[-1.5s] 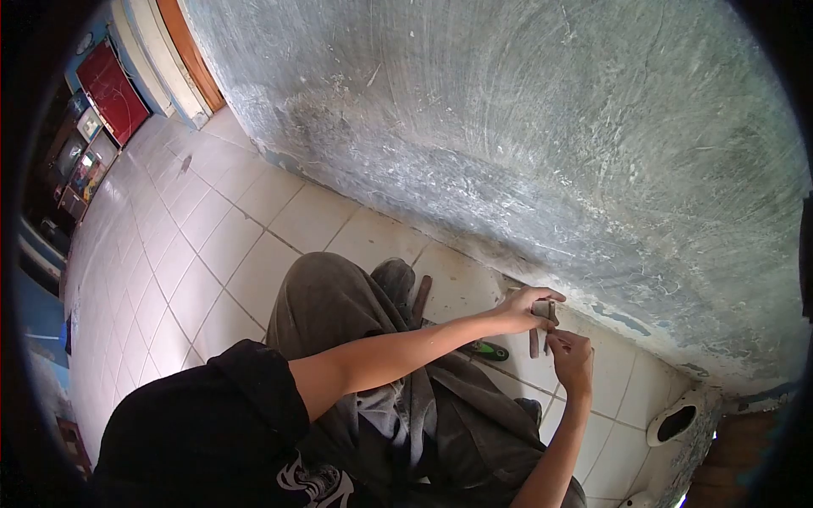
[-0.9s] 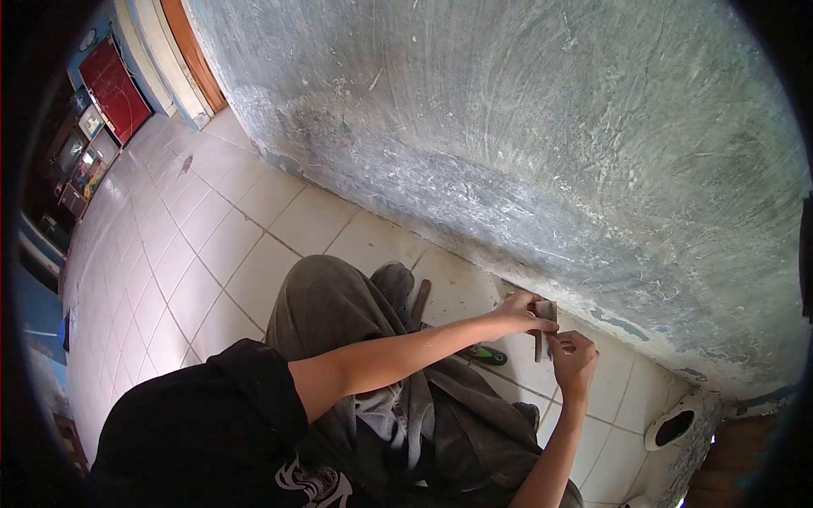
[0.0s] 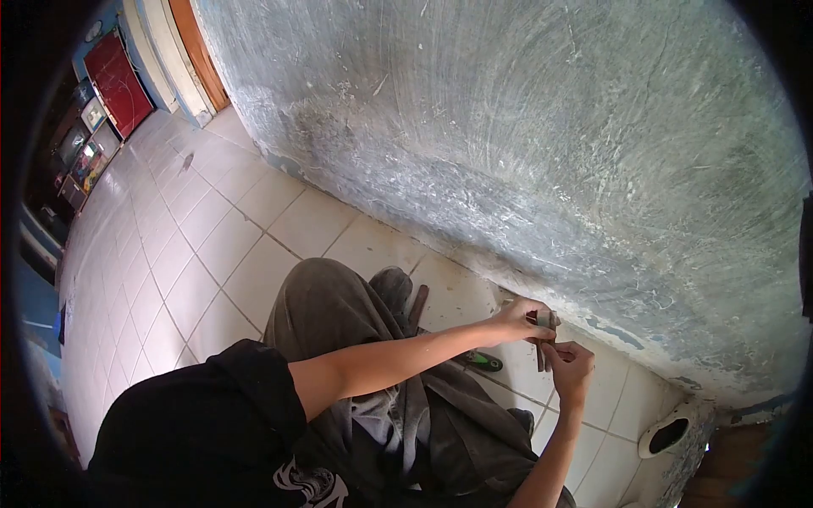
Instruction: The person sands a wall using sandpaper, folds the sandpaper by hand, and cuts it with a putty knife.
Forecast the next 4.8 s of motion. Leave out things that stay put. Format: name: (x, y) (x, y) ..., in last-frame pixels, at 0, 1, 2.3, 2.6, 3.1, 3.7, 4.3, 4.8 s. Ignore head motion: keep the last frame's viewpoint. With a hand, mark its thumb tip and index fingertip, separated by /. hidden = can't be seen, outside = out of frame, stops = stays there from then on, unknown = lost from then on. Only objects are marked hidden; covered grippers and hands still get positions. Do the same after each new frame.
folded reddish-brown sandpaper sheet: (544, 337) (544, 333) (550, 324) (553, 326) (551, 322) (545, 321) (542, 291) (547, 289)
left hand: (554, 334)/(558, 323) (553, 331)/(560, 313) (551, 323)/(556, 319) (552, 323)/(558, 314) (553, 328)/(555, 326) (549, 329)/(550, 328) (545, 294)/(542, 292) (551, 291)/(548, 292)
right hand: (547, 347)/(553, 350) (547, 348)/(548, 348) (549, 345)/(562, 339) (552, 344)/(561, 341) (553, 343)/(564, 339) (556, 343)/(564, 336) (521, 369)/(535, 359) (518, 371)/(531, 359)

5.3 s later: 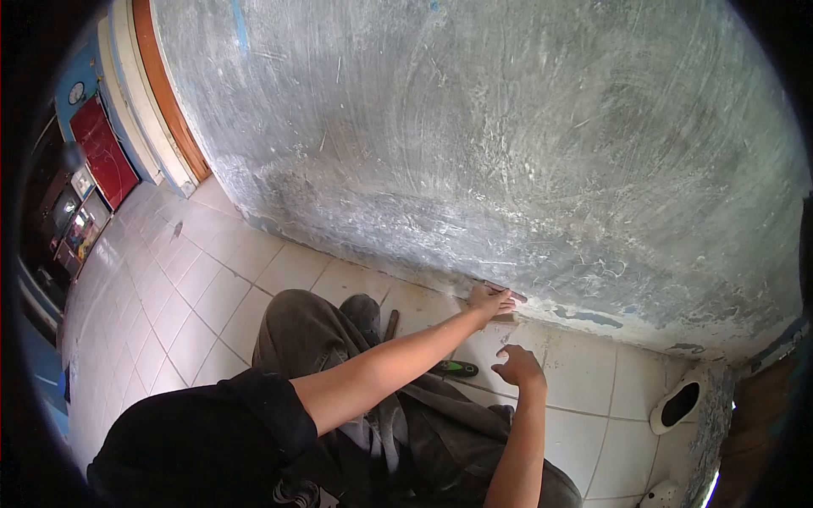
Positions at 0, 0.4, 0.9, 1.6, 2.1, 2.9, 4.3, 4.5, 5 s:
folded reddish-brown sandpaper sheet: (506, 291) (506, 290) (506, 291) (504, 282) (514, 287) (512, 296) (501, 314) (488, 323) (492, 307)
left hand: (510, 290)/(510, 295) (511, 291)/(510, 295) (510, 291)/(509, 295) (508, 296)/(504, 298) (511, 300)/(510, 301) (514, 293)/(515, 297) (504, 313)/(499, 320) (485, 323)/(483, 328) (488, 316)/(491, 319)
right hand: (492, 370)/(500, 355) (488, 369)/(499, 356) (489, 370)/(498, 358) (489, 369)/(499, 356) (488, 366)/(501, 358) (487, 366)/(499, 357) (499, 367)/(511, 356) (504, 348)/(519, 336) (496, 336)/(500, 329)

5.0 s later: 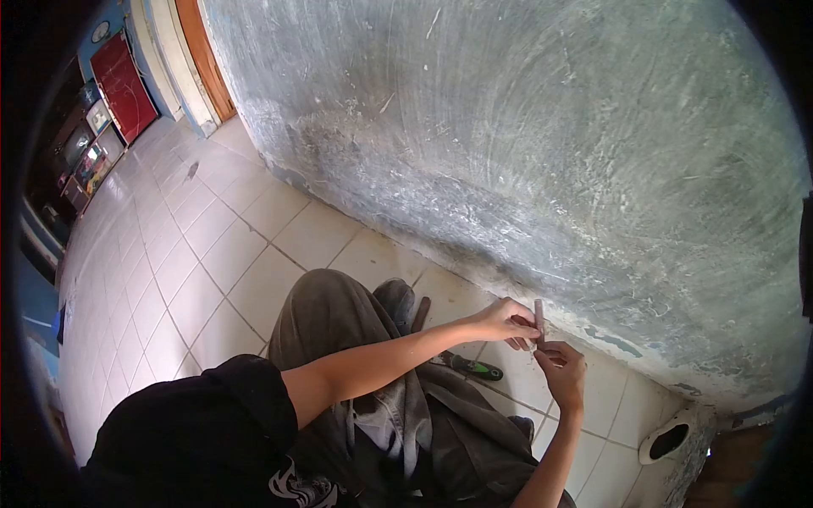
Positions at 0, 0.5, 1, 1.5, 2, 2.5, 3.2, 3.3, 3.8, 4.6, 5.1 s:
folded reddish-brown sandpaper sheet: (540, 324) (539, 327) (536, 332) (536, 334) (539, 341) (538, 337) (548, 327) (546, 326) (554, 330) (541, 308) (536, 311)
left hand: (536, 334)/(536, 335) (541, 325)/(542, 326) (540, 329)/(537, 330) (540, 328)/(538, 331) (543, 340)/(541, 339) (543, 347)/(537, 334) (545, 339)/(540, 326) (545, 337)/(536, 324) (540, 332)/(541, 313) (543, 318)/(539, 315) (543, 320)/(542, 315)
right hand: (538, 354)/(542, 346) (540, 349)/(546, 344) (536, 353)/(551, 340) (541, 349)/(551, 339) (541, 353)/(545, 349) (541, 350)/(547, 351) (553, 349)/(561, 349) (552, 349)/(559, 349) (564, 352)/(570, 356) (525, 359)/(531, 350) (478, 393)/(478, 381)

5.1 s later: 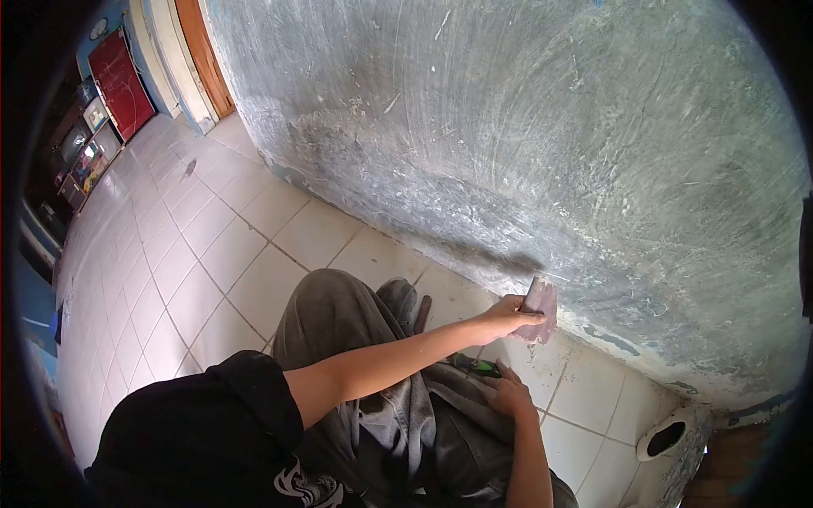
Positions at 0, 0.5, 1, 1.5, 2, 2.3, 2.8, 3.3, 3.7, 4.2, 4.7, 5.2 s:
folded reddish-brown sandpaper sheet: (537, 310) (538, 306) (533, 287) (526, 264) (527, 269) (529, 273) stops
putty knife with green and black handle: (475, 364) (496, 367) (492, 373) (525, 354) (547, 350) (547, 350) (545, 351) (534, 350) (541, 349) stops
left hand: (544, 319)/(543, 314) (543, 316)/(540, 314) (538, 294)/(536, 294) (529, 269)/(530, 272) (532, 274)/(531, 276) (535, 278)/(534, 279) (533, 279)/(535, 283) (531, 282)/(528, 289) (527, 275)/(528, 278) (528, 279)/(529, 278) stops
right hand: (479, 391)/(479, 379) (502, 386)/(497, 380) (497, 389)/(503, 375) (521, 379)/(526, 368) (532, 355)/(541, 371) (537, 354)/(541, 367) (539, 357)/(540, 368) (530, 356)/(534, 363) (536, 358)/(540, 365) stops

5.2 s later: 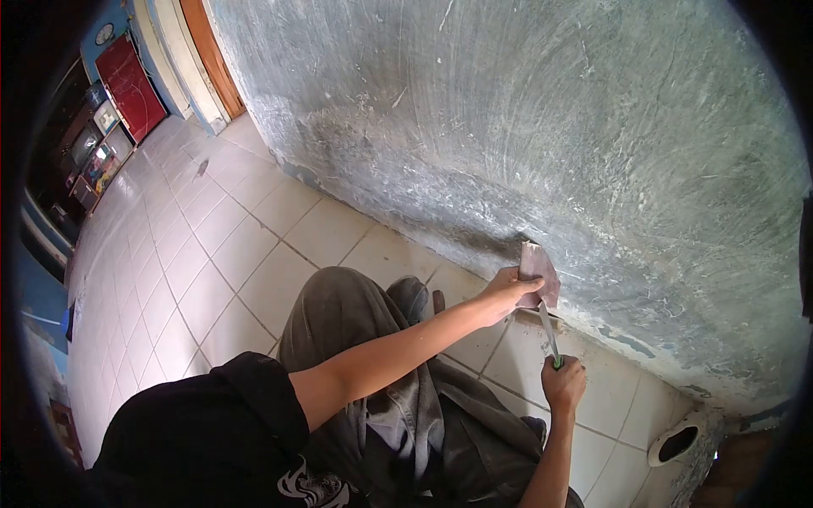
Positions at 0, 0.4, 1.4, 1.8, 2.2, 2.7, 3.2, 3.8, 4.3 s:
folded reddish-brown sandpaper sheet: (539, 274) (539, 272) (540, 273) (541, 273) (542, 274) (542, 277) (539, 266) (566, 316) (561, 334)
left hand: (543, 282)/(546, 280) (544, 279)/(545, 276) (545, 278)/(548, 280) (546, 278)/(549, 281) (547, 279)/(548, 280) (547, 284)/(548, 287) (545, 274)/(545, 277) (562, 323)/(557, 315) (554, 343)/(557, 333)
right hand: (552, 359)/(556, 367) (552, 359)/(555, 366) (551, 360)/(556, 367) (551, 359)/(556, 367) (552, 357)/(557, 366) (554, 362)/(558, 370) (555, 378)/(562, 384) (533, 363)/(531, 372) (532, 364)/(533, 373)

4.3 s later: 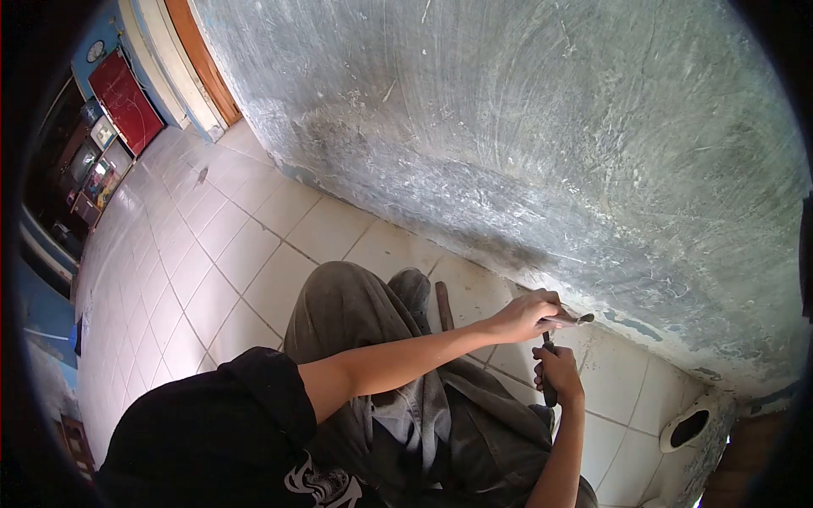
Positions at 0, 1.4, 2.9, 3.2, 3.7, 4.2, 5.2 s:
folded reddish-brown sandpaper sheet: (564, 319) (555, 285) (543, 251) (539, 252) (547, 268) (543, 253) (539, 253)
putty knife with green and black handle: (547, 345) (550, 341) (554, 334) (550, 335) (602, 337) (557, 341) (556, 340)
left hand: (558, 328)/(560, 318) (553, 297)/(558, 286) (547, 260)/(543, 258) (544, 262)/(540, 262) (553, 282)/(550, 272) (555, 265)/(550, 257) (550, 264)/(548, 256)
right hand: (537, 351)/(538, 360) (538, 348)/(541, 355) (540, 343)/(543, 356) (538, 345)/(540, 356) (590, 336)/(586, 348) (544, 343)/(550, 361) (544, 339)/(543, 357)

